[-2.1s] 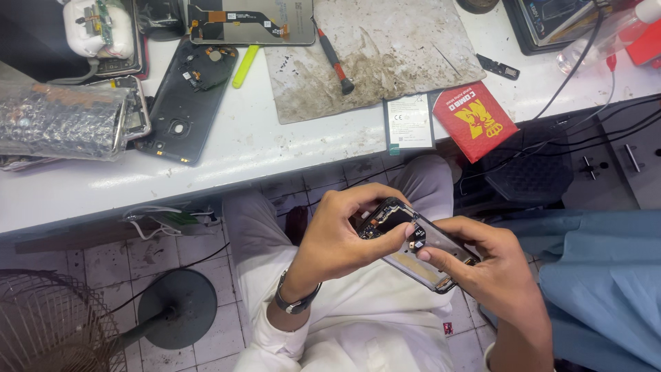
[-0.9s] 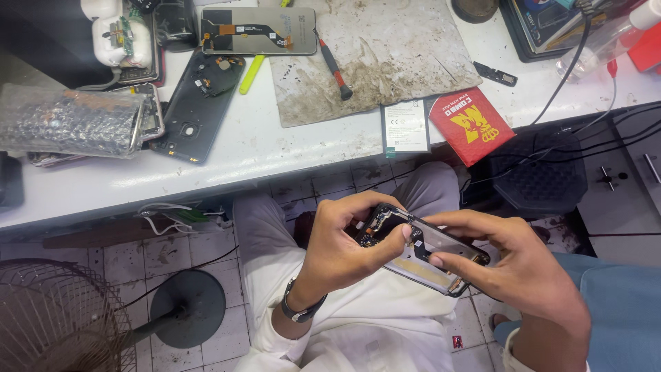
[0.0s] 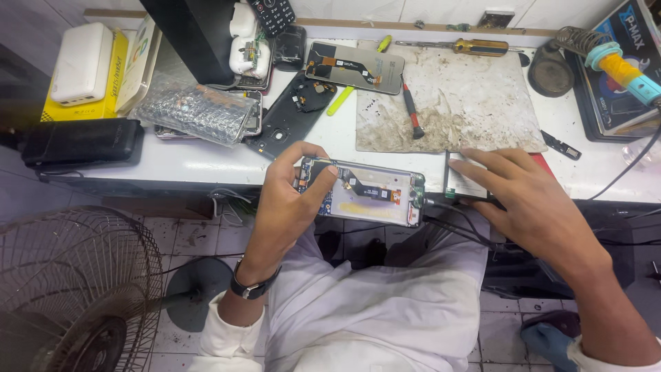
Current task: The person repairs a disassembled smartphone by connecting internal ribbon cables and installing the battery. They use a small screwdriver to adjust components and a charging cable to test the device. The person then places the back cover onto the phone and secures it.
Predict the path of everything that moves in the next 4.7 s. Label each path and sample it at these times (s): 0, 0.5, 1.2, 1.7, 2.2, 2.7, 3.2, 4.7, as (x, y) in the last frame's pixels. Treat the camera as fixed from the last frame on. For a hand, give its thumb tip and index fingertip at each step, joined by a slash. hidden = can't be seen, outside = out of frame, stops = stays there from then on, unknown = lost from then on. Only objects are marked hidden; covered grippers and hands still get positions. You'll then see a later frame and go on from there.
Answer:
disassembled smartphone: (362, 193) (376, 160) (386, 163) (382, 208) (395, 198) (403, 201) (418, 217) (410, 217)
phone battery with white label: (465, 178) (490, 93) (473, 118) (471, 121) (469, 108) (479, 249) (445, 229) (418, 222)
left hand: (337, 170)/(332, 163) (350, 138)/(346, 127) (363, 137)/(359, 130) (361, 182)/(361, 177) (369, 173)/(368, 167) (377, 180)/(376, 175) (385, 187)/(384, 180) (389, 197)/(389, 192)
right hand: (473, 208)/(455, 161) (509, 110)/(507, 95) (408, 213)/(410, 121) (468, 140)/(490, 102) (473, 116)/(483, 85) (461, 286)/(461, 211) (426, 256)/(441, 188) (410, 252)/(392, 228)

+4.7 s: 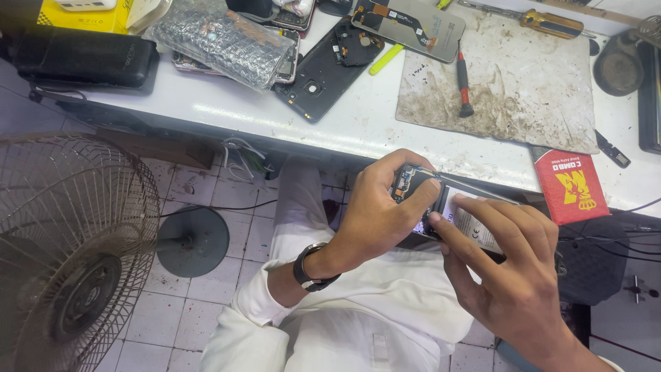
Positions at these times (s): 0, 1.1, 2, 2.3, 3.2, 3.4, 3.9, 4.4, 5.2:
disassembled smartphone: (454, 210) (468, 212) (476, 196) (475, 176) (467, 145) (465, 149) (445, 150) (446, 147) (464, 144)
phone battery with white label: (473, 219) (485, 216) (479, 197) (493, 177) (482, 146) (482, 151) (459, 155) (458, 151) hidden
left hand: (435, 184)/(432, 178) (440, 184)/(437, 180) (421, 150)/(435, 150) (443, 204)/(445, 132) (405, 142)/(433, 125) (404, 142)/(431, 124) (383, 140)/(404, 127) (401, 159)/(418, 114) (414, 126)/(421, 106)
right hand: (447, 247)/(435, 220) (458, 243)/(435, 224) (487, 209)/(475, 191) (493, 198)/(489, 172) (471, 177)/(472, 139) (451, 194)/(468, 151) (438, 193)/(467, 138) (449, 190)/(483, 101) (468, 173)/(463, 128)

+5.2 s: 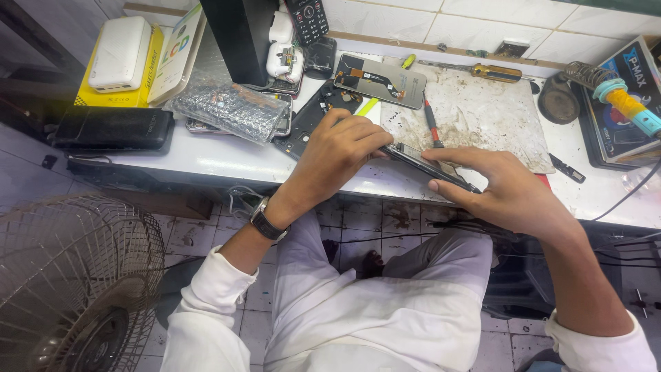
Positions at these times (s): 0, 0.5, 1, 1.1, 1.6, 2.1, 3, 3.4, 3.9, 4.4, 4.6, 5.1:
disassembled smartphone: (426, 167) (416, 158) (421, 159) (422, 161) (425, 159) (427, 158) (436, 159) stops
left hand: (386, 156)/(388, 140) (388, 149)/(385, 136) (388, 148)/(385, 135) (387, 148)/(386, 135) (388, 139)/(392, 128) (388, 142)/(393, 126) (402, 142)/(409, 124) (401, 138)/(409, 115) (401, 137)/(410, 113) (404, 141)/(410, 112) stops
right hand: (431, 189)/(423, 155) (425, 152)/(428, 146) (426, 155)/(432, 145) (427, 154)/(432, 145) (430, 148)/(433, 141) (423, 147)/(426, 143) (442, 147)/(426, 133) (432, 140)/(421, 127) stops

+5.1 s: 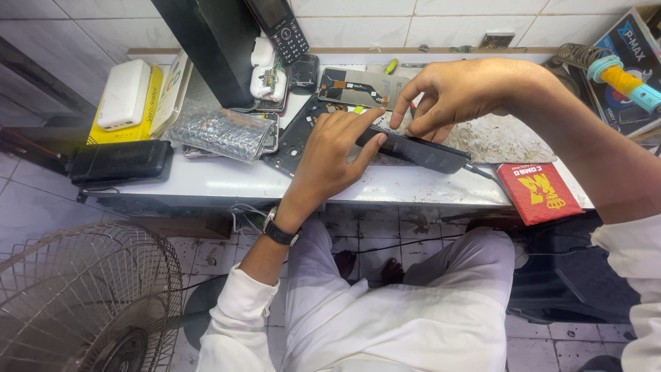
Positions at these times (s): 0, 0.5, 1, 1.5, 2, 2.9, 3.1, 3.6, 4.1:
left hand: (384, 140)/(381, 109) (383, 140)/(381, 109) (382, 140)/(380, 109) (381, 138)/(382, 118) (381, 140)/(386, 125) stops

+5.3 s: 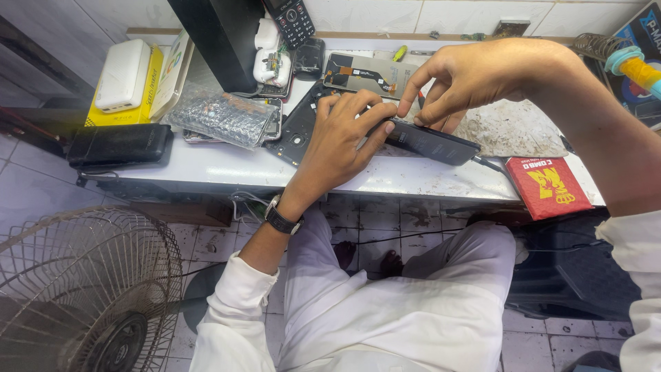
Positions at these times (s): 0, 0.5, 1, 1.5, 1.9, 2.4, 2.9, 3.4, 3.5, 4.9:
disassembled smartphone: (428, 142) (428, 141) (429, 140) (430, 139) (426, 141) (427, 137) (428, 135) (443, 124) (444, 124) (446, 139)
left hand: (392, 128)/(395, 111) (392, 127)/(397, 109) (395, 122)/(400, 107) (397, 123)/(400, 106) (392, 125)/(396, 111) (408, 122)/(409, 103) (421, 122)/(419, 110) (426, 116)/(429, 101) (425, 120)/(428, 104) (430, 133)/(430, 119)
right hand: (416, 124)/(407, 112) (415, 123)/(407, 113) (421, 118)/(408, 113) (429, 117)/(411, 111) (418, 118)/(402, 114) (436, 136)/(424, 110) (464, 124)/(470, 109) outside outside unknown

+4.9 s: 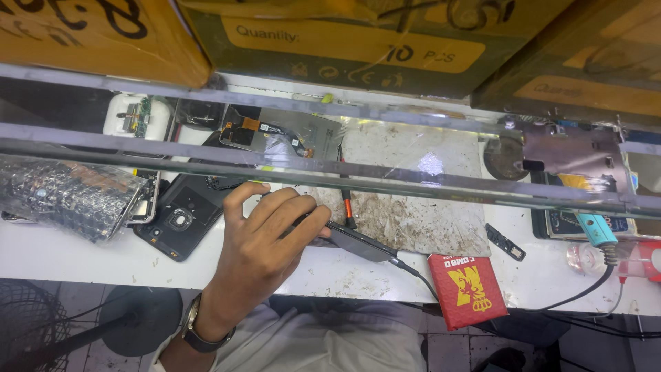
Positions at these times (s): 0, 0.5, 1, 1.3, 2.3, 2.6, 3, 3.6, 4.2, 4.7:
disassembled smartphone: (346, 239) (341, 248) (334, 250) (335, 265) (309, 244) (328, 247) (333, 245) (322, 254) (324, 253) (332, 245)
left hand: (329, 226)/(327, 214) (323, 241)/(319, 223) (292, 235)/(314, 219) (289, 241)/(317, 226) (284, 230)/(283, 210) (292, 230)/(284, 216) (291, 226)/(280, 219) (286, 233)/(278, 224) (281, 226)/(278, 215) (283, 223)/(285, 211)

